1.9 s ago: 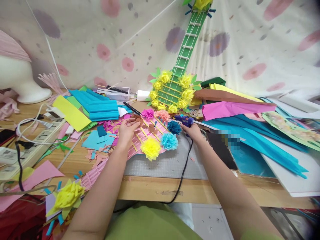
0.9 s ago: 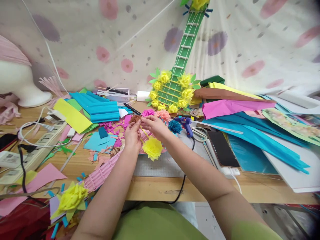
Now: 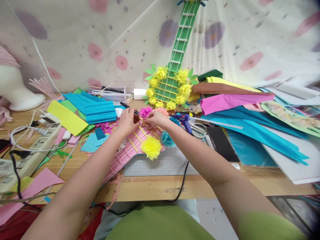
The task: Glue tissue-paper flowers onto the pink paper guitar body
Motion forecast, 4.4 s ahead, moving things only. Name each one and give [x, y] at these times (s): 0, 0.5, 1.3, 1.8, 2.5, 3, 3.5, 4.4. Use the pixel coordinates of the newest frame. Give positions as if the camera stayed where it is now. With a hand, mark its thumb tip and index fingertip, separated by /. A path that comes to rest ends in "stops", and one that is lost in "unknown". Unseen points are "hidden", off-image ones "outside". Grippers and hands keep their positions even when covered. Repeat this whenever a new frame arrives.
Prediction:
left hand: [140, 122]/[139, 112] [137, 120]/[135, 113] [137, 120]/[134, 114] [136, 121]/[134, 114] [137, 121]/[138, 112] [136, 122]/[137, 112] [124, 109]/[124, 106] [136, 111]/[134, 114]
right hand: [144, 123]/[146, 122] [142, 124]/[143, 122] [142, 124]/[141, 123] [139, 121]/[140, 123] [141, 120]/[140, 119] [140, 119]/[138, 117] [160, 113]/[160, 111] [226, 147]/[234, 143]

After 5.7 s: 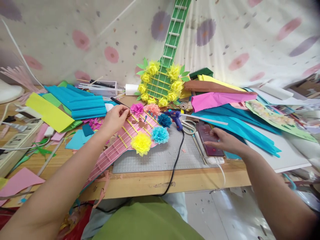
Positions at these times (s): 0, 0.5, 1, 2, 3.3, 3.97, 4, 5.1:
small brown paper petal: hidden hidden [139, 124] [138, 120] [137, 119] [138, 120] [138, 120] [131, 118]
left hand: [129, 111]/[130, 113] [136, 124]/[137, 122] [133, 124]/[135, 121] [139, 121]/[133, 116] [135, 119]/[133, 119] [136, 124]/[134, 119] [136, 124]/[134, 119] [131, 117]/[128, 116]
right hand: [202, 143]/[212, 139] [166, 125]/[168, 126] [146, 126]/[146, 126] [139, 120]/[141, 116] [137, 120]/[141, 117] [142, 116]/[145, 114] [142, 116]/[146, 114] [154, 118]/[156, 117]

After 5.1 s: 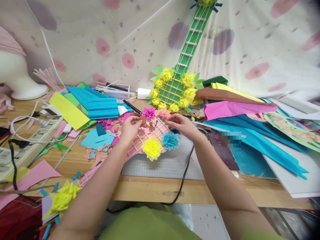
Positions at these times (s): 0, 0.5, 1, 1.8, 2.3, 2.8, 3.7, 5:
blue hot glue gun: [188, 119] [187, 123] [187, 121] [154, 120] [153, 120] [154, 119] [154, 118] [186, 106]
small brown paper petal: [143, 121] [129, 123] [130, 125] [135, 127] stops
left hand: [143, 120]/[141, 119] [129, 123]/[127, 121] [131, 126]/[128, 125] [136, 127]/[131, 128] [136, 127]/[131, 127] [136, 128]/[131, 128] [138, 127]/[134, 128] [134, 127]/[130, 128]
right hand: [166, 123]/[168, 122] [185, 129]/[190, 128] [182, 124]/[185, 125] [152, 127]/[155, 126] [150, 127]/[154, 128] [151, 125]/[153, 126] [152, 124]/[152, 124] [179, 109]/[180, 116]

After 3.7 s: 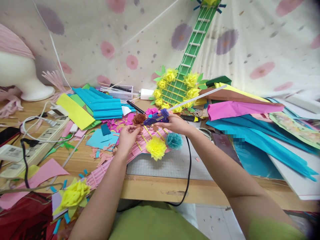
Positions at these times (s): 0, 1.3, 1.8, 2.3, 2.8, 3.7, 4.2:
blue hot glue gun: [159, 118] [191, 106] [191, 121] [191, 125] stops
small brown paper petal: [139, 127] [137, 126] [134, 125] [131, 122] [138, 124] hidden hidden
left hand: [142, 127]/[138, 128] [138, 127]/[135, 128] [134, 125]/[133, 124] [132, 122]/[131, 121] [137, 121]/[137, 122] [141, 133]/[137, 124] [143, 128]/[143, 123]
right hand: [156, 124]/[156, 124] [183, 109]/[184, 116] [186, 124]/[188, 126] [191, 136]/[198, 137] [140, 125]/[146, 118] [148, 128]/[149, 124] [148, 127]/[148, 125]

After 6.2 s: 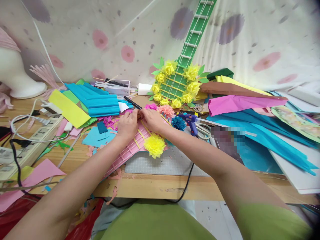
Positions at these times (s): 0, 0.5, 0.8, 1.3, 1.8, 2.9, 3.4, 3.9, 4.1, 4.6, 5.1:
pink paper guitar: [138, 141] [138, 141] [137, 140] [137, 140] [137, 141] [144, 146] stops
left hand: [135, 120]/[136, 111] [135, 120]/[136, 110] [135, 120]/[136, 110] [134, 120]/[134, 110] [136, 121]/[134, 110] [147, 117]/[147, 113] [147, 127]/[150, 118] [150, 125]/[149, 117] [152, 126]/[150, 118] [155, 125]/[149, 120] [155, 125]/[149, 118]
right hand: [143, 117]/[140, 116] [147, 120]/[144, 115] [146, 122]/[142, 117] [145, 121]/[142, 116] [142, 122]/[140, 119] [165, 120]/[163, 120] [155, 125]/[154, 125] [155, 124]/[154, 124] [155, 126]/[155, 126] [154, 126]/[157, 126] [154, 123]/[157, 126]

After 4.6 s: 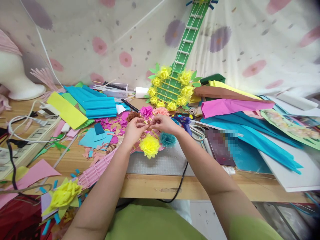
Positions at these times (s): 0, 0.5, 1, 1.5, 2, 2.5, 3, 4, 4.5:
blue hot glue gun: [185, 123] [185, 123] [185, 123] [185, 123] [194, 112] [156, 120] [154, 120] [153, 119] [164, 117]
small brown paper petal: [149, 124] [148, 124] [139, 122] [137, 122] [135, 125] [136, 124] [136, 125] [135, 125] [129, 125]
left hand: [150, 126]/[145, 121] [150, 126]/[145, 120] [139, 123]/[132, 119] [137, 123]/[129, 120] [135, 126]/[126, 122] [134, 126]/[126, 122] [135, 125]/[126, 123] [135, 126]/[127, 123] [131, 125]/[121, 123]
right hand: [149, 128]/[152, 127] [149, 125]/[152, 127] [164, 125]/[167, 126] [185, 129]/[190, 128] [186, 115]/[187, 117] [153, 126]/[155, 127] [149, 126]/[151, 126] [150, 126]/[149, 125] [160, 122]/[161, 123]

